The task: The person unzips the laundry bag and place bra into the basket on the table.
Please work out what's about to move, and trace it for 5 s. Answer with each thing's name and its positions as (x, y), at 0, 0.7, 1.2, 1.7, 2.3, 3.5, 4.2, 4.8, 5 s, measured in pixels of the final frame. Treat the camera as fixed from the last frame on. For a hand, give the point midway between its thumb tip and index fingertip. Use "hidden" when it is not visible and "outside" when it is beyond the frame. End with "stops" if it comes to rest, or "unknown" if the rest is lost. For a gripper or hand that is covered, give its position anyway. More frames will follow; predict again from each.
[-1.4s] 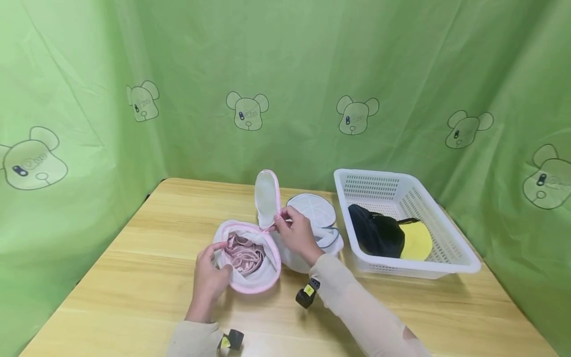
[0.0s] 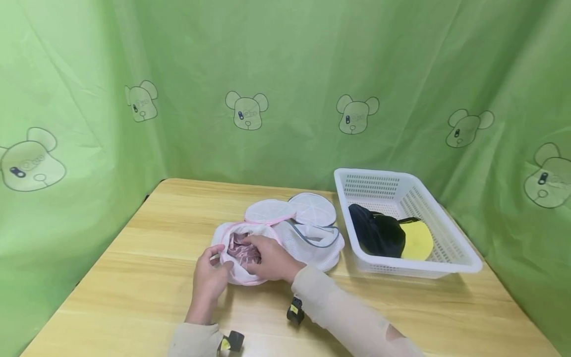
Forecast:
pink bra: (244, 251) (242, 248) (238, 249) (243, 251) (249, 239) (262, 214) (275, 207) (293, 198) (302, 195)
right hand: (258, 252) (256, 248) (259, 255) (267, 252) (274, 243) (287, 222) (299, 215) (318, 209) (324, 206)

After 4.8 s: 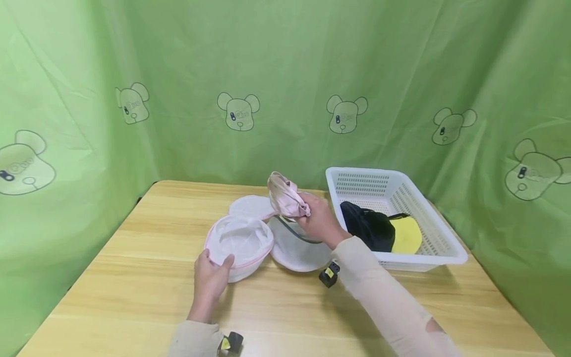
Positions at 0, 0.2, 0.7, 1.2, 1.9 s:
pink bra: (286, 196) (294, 194) (315, 189) (330, 189) (353, 185)
right hand: (311, 207) (316, 204) (334, 202) (350, 201) (371, 199)

